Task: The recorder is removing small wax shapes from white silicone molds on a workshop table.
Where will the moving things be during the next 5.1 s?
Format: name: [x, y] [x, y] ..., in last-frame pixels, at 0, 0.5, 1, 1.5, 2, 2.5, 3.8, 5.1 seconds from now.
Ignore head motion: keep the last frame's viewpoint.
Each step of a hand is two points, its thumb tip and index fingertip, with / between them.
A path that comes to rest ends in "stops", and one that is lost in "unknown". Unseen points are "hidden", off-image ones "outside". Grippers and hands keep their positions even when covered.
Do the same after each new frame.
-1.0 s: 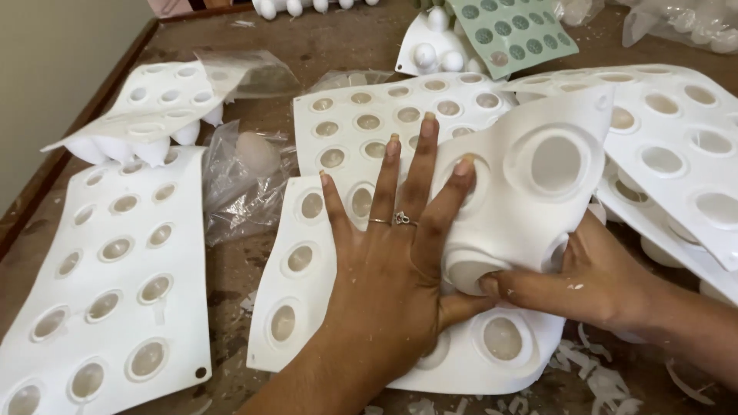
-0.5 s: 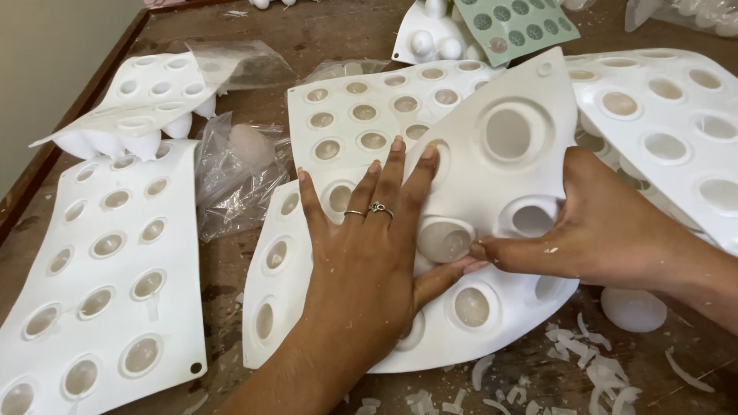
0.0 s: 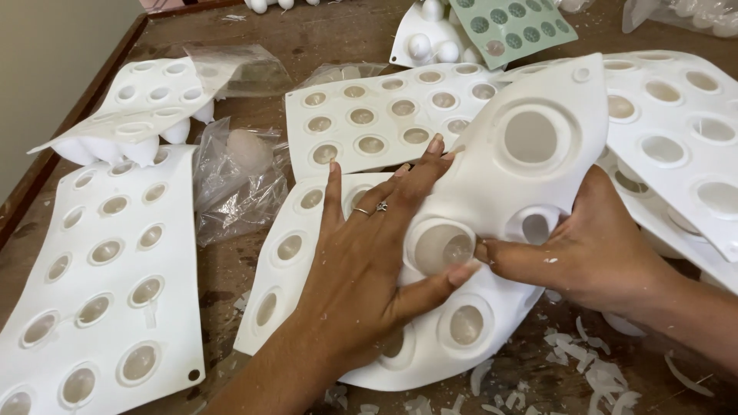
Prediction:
white silicone mold with large cavities: [415, 259] [417, 263] [415, 263] [401, 273] [400, 262] [416, 259] [414, 266] [406, 272]
pale teardrop wax shape: [443, 248] [436, 285] [437, 289] [428, 262] [421, 248] [407, 223] [388, 210] [525, 159]
left hand: [477, 275]/[440, 156] [435, 297]/[427, 165] [427, 319]/[423, 187] [409, 293]/[410, 161] [389, 266]/[423, 168] [439, 256]/[424, 198] [422, 230]/[398, 183] outside/[485, 260]
right hand: [491, 256]/[486, 192] [489, 263]/[493, 196] [490, 251]/[470, 199] [465, 270]/[463, 227] [470, 259]/[465, 210] [488, 246]/[505, 210] [462, 198]/[440, 195] [560, 172]/[528, 124]

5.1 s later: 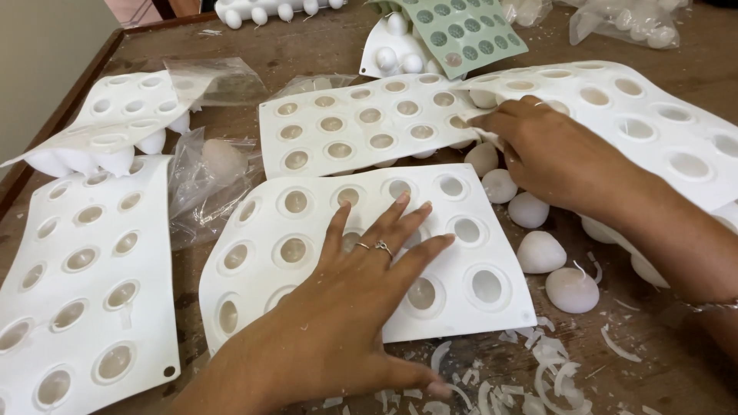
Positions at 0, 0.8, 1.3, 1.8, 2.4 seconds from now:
white silicone mold with large cavities: [369, 251] [346, 229] [345, 245] [343, 245] [351, 234]
left hand: [447, 371]/[437, 238] [397, 224]/[409, 207] [443, 334]/[393, 198] [427, 280]/[391, 195] [415, 258]/[403, 212]
right hand: [507, 166]/[479, 125] [427, 298]/[408, 211] [440, 281]/[425, 224] [430, 272]/[425, 225] [422, 261]/[432, 215]

